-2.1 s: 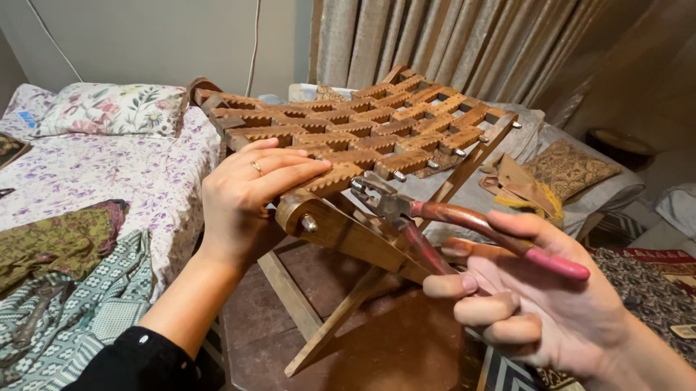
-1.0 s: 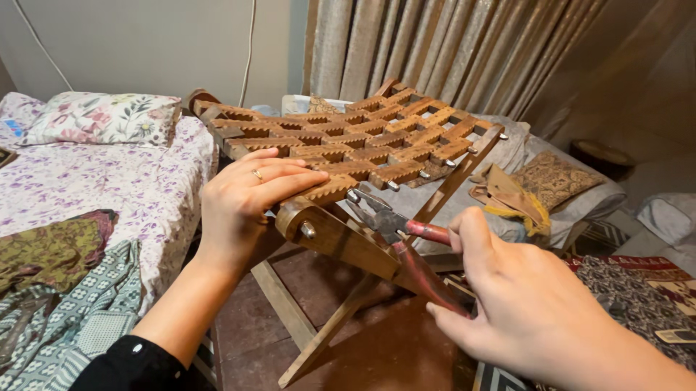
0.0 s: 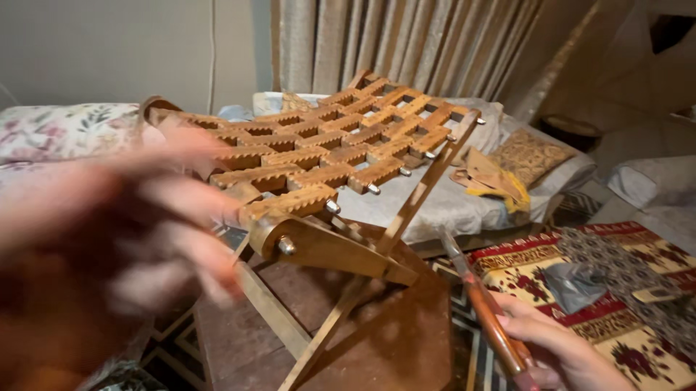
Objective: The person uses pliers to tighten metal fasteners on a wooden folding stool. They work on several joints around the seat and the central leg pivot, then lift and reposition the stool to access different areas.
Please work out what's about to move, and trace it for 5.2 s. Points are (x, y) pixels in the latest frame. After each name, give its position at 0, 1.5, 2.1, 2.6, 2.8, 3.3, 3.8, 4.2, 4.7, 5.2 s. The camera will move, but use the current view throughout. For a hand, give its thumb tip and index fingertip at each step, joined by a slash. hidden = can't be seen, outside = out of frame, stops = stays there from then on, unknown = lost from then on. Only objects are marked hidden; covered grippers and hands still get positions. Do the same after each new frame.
red-handled pliers: (486, 310) (421, 240) (429, 246) (448, 245) (441, 245) (443, 241) (430, 246) (451, 237) (443, 246) (469, 237)
left hand: (140, 229)/(189, 176) (435, 246)/(434, 238) (440, 250)/(441, 237) (452, 251)/(445, 238) (432, 252)/(433, 254) (453, 244)/(433, 249) (460, 230)/(469, 241) (442, 215)/(470, 224) (426, 212)/(458, 230) (455, 196)/(480, 225)
right hand: (506, 320)/(486, 307) (447, 239)/(422, 239) (460, 239)/(424, 237) (476, 239)/(441, 238) (472, 239)/(443, 240) (482, 225)/(440, 235) (443, 281)/(434, 218) (469, 276)/(500, 183) (491, 248)/(444, 274) (511, 227)/(484, 252)

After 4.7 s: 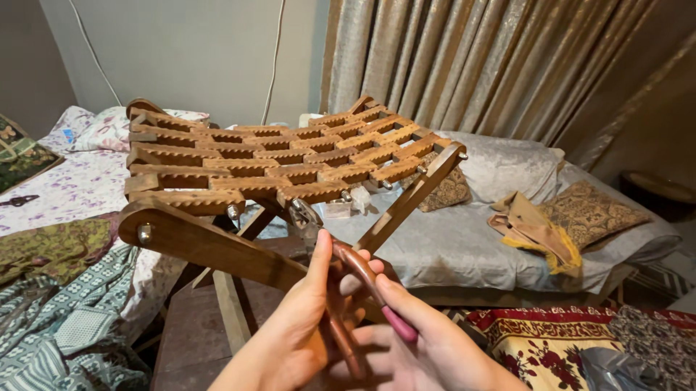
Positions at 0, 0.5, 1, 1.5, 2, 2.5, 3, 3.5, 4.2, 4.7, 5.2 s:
left hand: (322, 229)/(365, 255) (340, 214)/(376, 253) (354, 237)/(354, 271) (349, 231)/(378, 265) (319, 237)/(375, 262) (313, 237)/(375, 255) (354, 238)/(385, 260) (384, 262)/(389, 286) (374, 249)/(402, 260) (369, 260)/(382, 265) (364, 253)/(367, 267)
right hand: (388, 281)/(344, 302) (376, 255)/(321, 275) (381, 260)/(323, 276) (358, 317)/(376, 227) (361, 319)/(412, 237) (422, 290)/(361, 286) (428, 278)/(354, 341) (376, 319)/(368, 335) (412, 296)/(387, 312) (412, 302)/(338, 322) (362, 339)/(383, 319)

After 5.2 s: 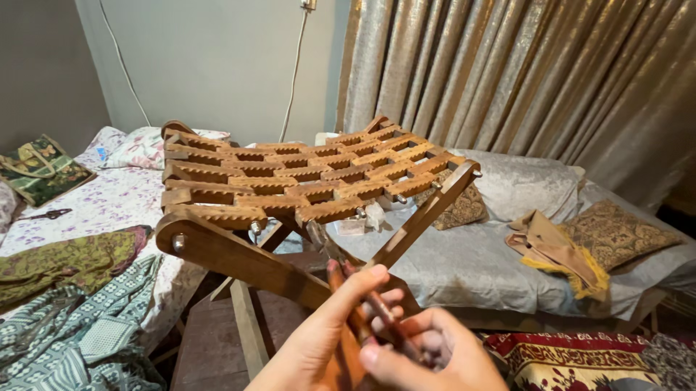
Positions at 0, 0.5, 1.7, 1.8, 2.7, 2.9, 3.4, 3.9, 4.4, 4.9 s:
red-handled pliers: (348, 280) (359, 278) (359, 273) (359, 271) (363, 272) (359, 269) (358, 275) (355, 276) (358, 276) (362, 277)
left hand: (376, 266)/(378, 280) (387, 265)/(385, 274) (371, 266)/(385, 278) (373, 245)/(399, 259) (387, 258)/(398, 274) (380, 257)/(398, 277) (372, 259)/(405, 271) (372, 260)/(396, 274) (386, 265)/(378, 276) (379, 268)/(389, 277)
right hand: (373, 351)/(394, 333) (395, 355)/(423, 305) (389, 346)/(394, 289) (388, 354)/(410, 285) (421, 346)/(397, 282) (394, 357)/(411, 277) (418, 325)/(387, 334) (412, 362)/(411, 300) (411, 349)/(408, 283) (394, 360)/(398, 317)

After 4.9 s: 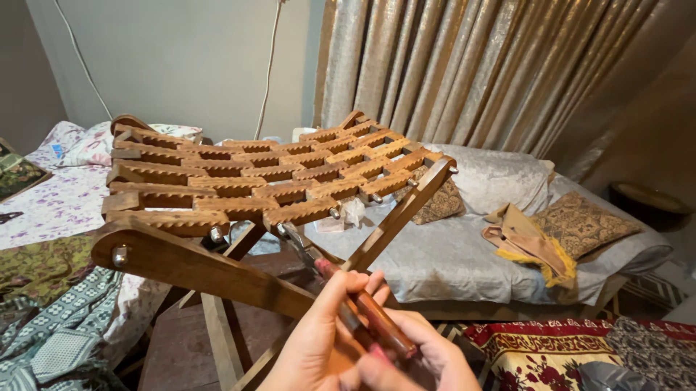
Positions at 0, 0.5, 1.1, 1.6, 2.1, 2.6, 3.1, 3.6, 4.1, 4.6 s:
red-handled pliers: (337, 280) (319, 292) (363, 294) (374, 271) (371, 262) (370, 265) (374, 266) (374, 268) (372, 271) (378, 266)
left hand: (354, 271)/(365, 278) (332, 280)/(341, 283) (381, 324)/(408, 303) (382, 294)/(417, 274) (373, 249)/(402, 263) (386, 245)/(395, 269) (387, 237)/(393, 257) (407, 248)/(407, 261) (396, 250)/(398, 263) (394, 251)/(395, 263)
right hand: (371, 365)/(376, 319) (374, 371)/(365, 339) (412, 325)/(392, 307) (430, 293)/(403, 286) (418, 283)/(396, 283) (437, 281)/(388, 309) (446, 299)/(364, 337) (398, 348)/(419, 299) (405, 350)/(426, 277) (468, 307)/(408, 345)

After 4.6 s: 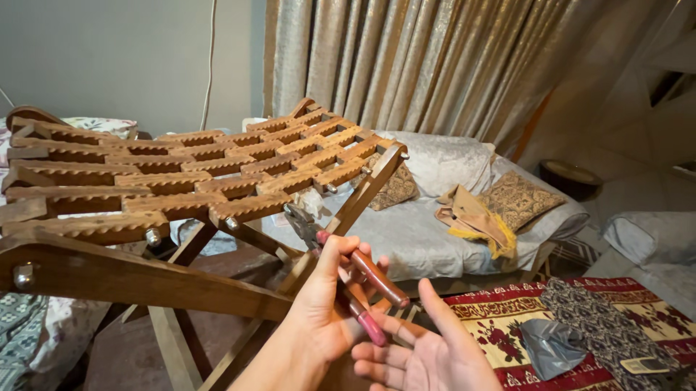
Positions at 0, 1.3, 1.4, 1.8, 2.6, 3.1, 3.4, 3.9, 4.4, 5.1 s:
red-handled pliers: (337, 255) (334, 262) (332, 265) (335, 266) (334, 258) (336, 257) (333, 260) (331, 260) (329, 264) (324, 263)
left hand: (352, 239)/(354, 251) (360, 247)/(349, 255) (361, 246)/(355, 255) (362, 253)/(358, 255) (351, 244)/(354, 247) (360, 239)/(359, 262) (368, 248)/(363, 263) (353, 250)/(350, 257) (347, 249)/(348, 264) (346, 259)/(348, 267)
right hand: (426, 288)/(371, 330) (378, 348)/(382, 291) (376, 348)/(379, 292) (412, 318)/(359, 322) (388, 314)/(383, 300) (392, 341)/(391, 276) (388, 344)/(376, 283) (544, 229)/(521, 191) (545, 221)/(509, 202) (378, 311)/(354, 329)

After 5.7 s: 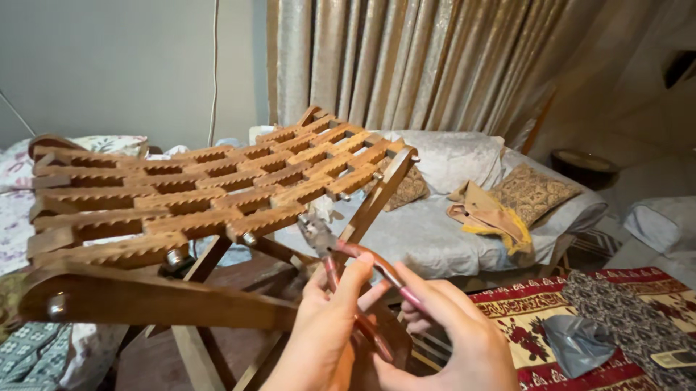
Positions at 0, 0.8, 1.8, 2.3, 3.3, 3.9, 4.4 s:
red-handled pliers: (346, 266) (352, 272) (366, 270) (370, 269) (360, 269) (360, 269) (346, 275)
left hand: (360, 254)/(359, 257) (353, 262)/(360, 245) (357, 263)/(375, 237) (406, 251)/(378, 259) (353, 271)/(383, 242) (357, 260)/(377, 234) (356, 271)/(374, 250)
right hand: (384, 354)/(401, 267) (389, 363)/(373, 308) (403, 351)/(407, 267) (422, 357)/(417, 273) (379, 366)/(390, 284) (385, 362)/(391, 278) (384, 353)/(390, 276)

